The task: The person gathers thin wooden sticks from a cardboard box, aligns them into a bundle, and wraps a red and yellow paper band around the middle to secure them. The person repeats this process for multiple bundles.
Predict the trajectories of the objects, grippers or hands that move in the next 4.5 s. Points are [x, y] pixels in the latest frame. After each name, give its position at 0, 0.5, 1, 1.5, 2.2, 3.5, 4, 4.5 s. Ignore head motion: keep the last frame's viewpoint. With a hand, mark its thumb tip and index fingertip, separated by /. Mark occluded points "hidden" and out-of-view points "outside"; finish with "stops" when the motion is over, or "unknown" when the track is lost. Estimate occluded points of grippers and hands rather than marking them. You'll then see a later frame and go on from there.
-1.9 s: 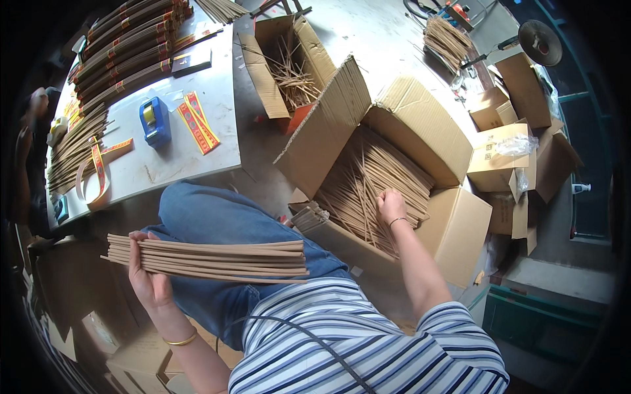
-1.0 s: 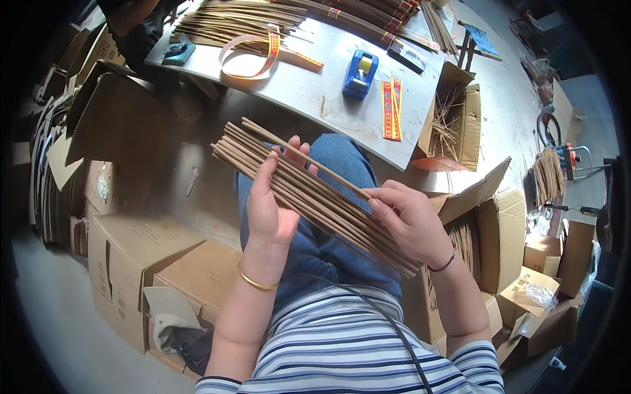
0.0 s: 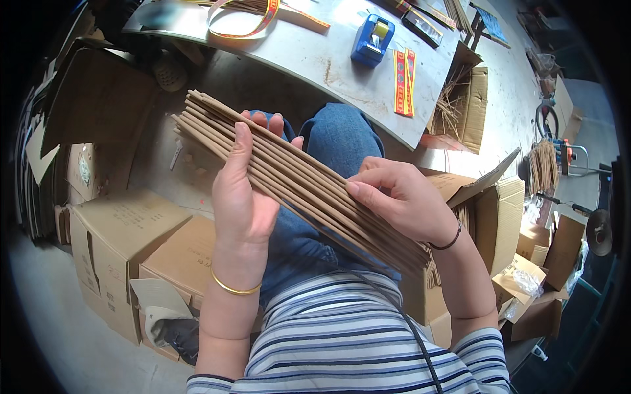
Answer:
bundle of thin wooden sticks: [299, 182] [283, 174] outside outside outside [264, 159] [268, 162] [301, 220]
left hand: [236, 127]/[252, 115] [202, 108]/[242, 88] unknown
right hand: [348, 188]/[349, 193] [322, 244]/[301, 239] [246, 125]/[265, 105] [282, 36]/[302, 13] [290, 18]/[308, 12] [300, 240]/[312, 203] [309, 233]/[314, 199] [339, 295]/[329, 269]

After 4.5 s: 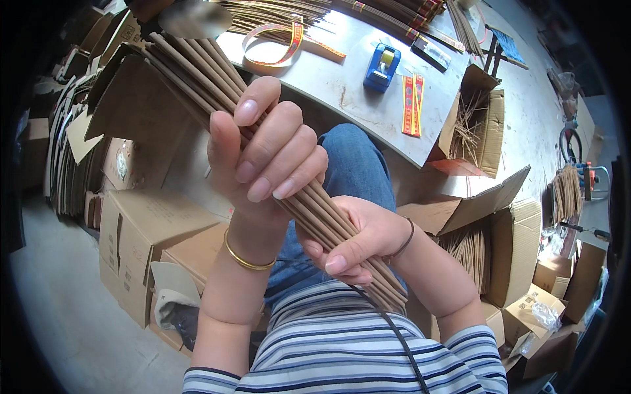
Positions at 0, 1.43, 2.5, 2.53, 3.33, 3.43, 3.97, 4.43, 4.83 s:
bundle of thin wooden sticks: [284, 182] [283, 183] [286, 170] [288, 171] [275, 166] [276, 165] [237, 171] [249, 167] [270, 161]
single thin wooden stick: hidden hidden hidden hidden hidden hidden [309, 169] [346, 83] [356, 104]
left hand: [219, 111]/[251, 111] [222, 109]/[239, 121] [267, 79]/[274, 120] [267, 74]/[272, 119] [263, 101]/[264, 126] [261, 103]/[262, 124] [177, 115]/[181, 133] [205, 107]/[214, 127] [223, 100]/[263, 107]
right hand: [317, 263]/[316, 246] [328, 271]/[321, 252] [307, 239]/[317, 229] [309, 241]/[319, 231] [324, 205]/[335, 192] [327, 202]/[336, 191] [397, 207]/[403, 201] [337, 128]/[346, 119] [300, 221]/[314, 229]

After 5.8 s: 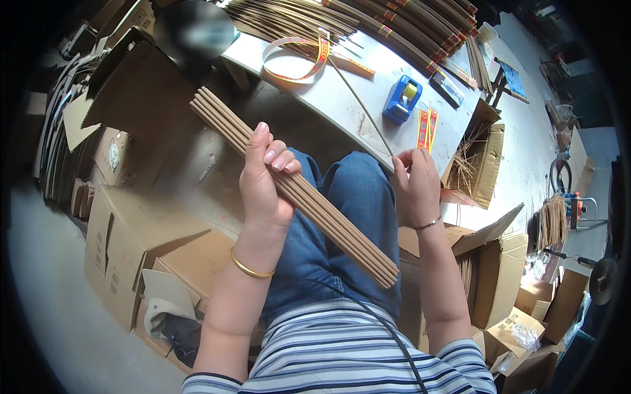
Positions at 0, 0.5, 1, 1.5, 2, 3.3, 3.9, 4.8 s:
bundle of thin wooden sticks: [294, 189] [276, 190] [280, 195] [304, 198] [296, 44] [414, 17] [420, 21] [438, 200]
single thin wooden stick: [367, 113] [305, 197] [298, 193] hidden hidden hidden hidden hidden
left hand: [257, 125]/[263, 142] [229, 127]/[239, 151] [231, 130]/[242, 153] [273, 137]/[278, 171] outside unknown
right hand: [395, 162]/[402, 161] [402, 272]/[409, 269] [405, 277]/[412, 275] [324, 227]/[348, 195] [306, 154]/[316, 134] [353, 139]/[372, 139] [350, 77]/[354, 65] [442, 179]/[437, 201]

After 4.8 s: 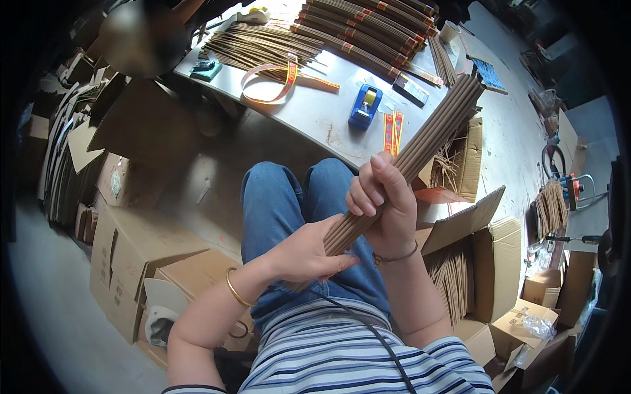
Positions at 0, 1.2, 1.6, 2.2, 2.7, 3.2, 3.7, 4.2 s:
bundle of thin wooden sticks: [389, 182] [360, 211] [303, 187] [288, 185] [291, 183] [292, 178] [294, 178] [290, 161]
red and yellow paper band: [390, 135] [390, 135] [390, 135] [388, 141] [389, 140] [395, 144] [390, 144] [336, 207]
left hand: [357, 260]/[351, 241] [336, 258]/[325, 253] [304, 225]/[294, 227] [291, 227]/[281, 232] [292, 225]/[282, 231] [293, 220]/[283, 224] [295, 221]/[286, 227] [300, 196]/[298, 194]
right hand: [382, 158]/[383, 180] [364, 198]/[355, 210] [383, 151]/[393, 145] [383, 149]/[397, 149] [392, 144]/[397, 149] [402, 147]/[403, 148] [399, 146]/[402, 146] [345, 213]/[348, 213]

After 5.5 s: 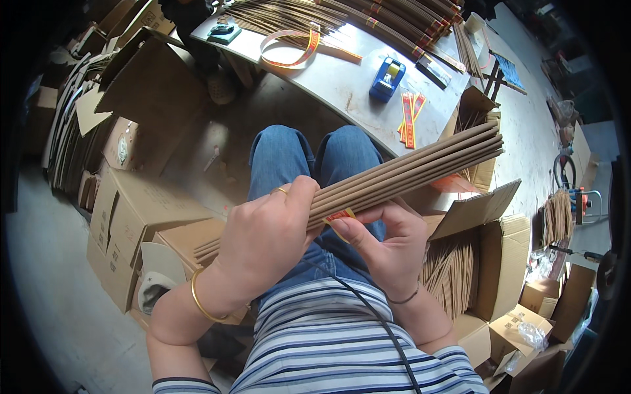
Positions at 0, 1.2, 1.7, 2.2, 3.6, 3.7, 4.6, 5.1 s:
bundle of thin wooden sticks: [345, 195] [342, 202] [347, 209] [357, 212] [318, 221] [320, 224] [336, 196] [358, 168]
red and yellow paper band: [338, 216] [336, 216] [330, 221] [341, 226] [342, 237] [345, 243] [328, 217] [331, 204]
left hand: [316, 219]/[310, 194] [327, 214]/[301, 209] [323, 200]/[302, 229] [336, 207]/[314, 239] [332, 239]/[310, 217] [326, 243]/[313, 217] [325, 202]/[314, 201] [307, 190]/[336, 192]
right hand: [336, 226]/[340, 218] [328, 230]/[330, 220] [332, 228]/[335, 209] [348, 227]/[354, 210] [346, 241]/[336, 220] [351, 245]/[339, 225] [369, 237]/[368, 230] [344, 220]/[355, 213]

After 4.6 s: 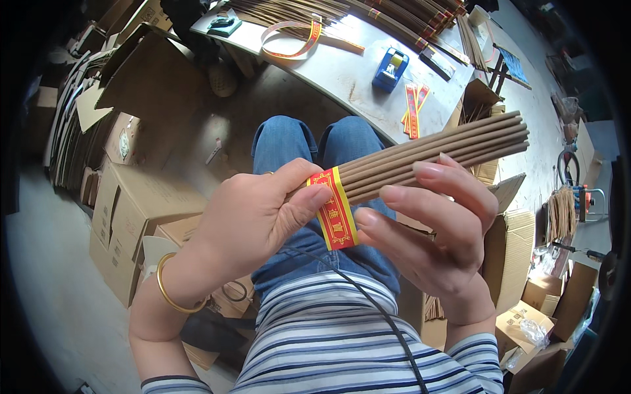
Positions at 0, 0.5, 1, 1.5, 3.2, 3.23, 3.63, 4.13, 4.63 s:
bundle of thin wooden sticks: [340, 185] [363, 157] [360, 164] [359, 130] [332, 119] [332, 120] [327, 133] [350, 162] [358, 180]
red and yellow paper band: [332, 207] [334, 193] [329, 210] [336, 161] [316, 143] [315, 145] [314, 154] [332, 181] [341, 193]
small piece of clear tape: hidden hidden hidden hidden [394, 96] [394, 95] [329, 180] [337, 195] [347, 198]
left hand: [329, 191]/[317, 191] [310, 178]/[341, 181] [303, 175]/[349, 206] [335, 159]/[341, 137] [307, 145]/[330, 133] [308, 145]/[329, 133] [311, 151]/[326, 133] [325, 183]/[346, 158] [338, 199]/[354, 170]
right hand: [375, 229]/[374, 221] [349, 211]/[360, 203] [347, 218]/[366, 198] [344, 166]/[343, 151] [392, 96]/[389, 101] [389, 97]/[387, 102] [338, 182]/[338, 169] [346, 198]/[342, 188] [355, 214]/[353, 191]

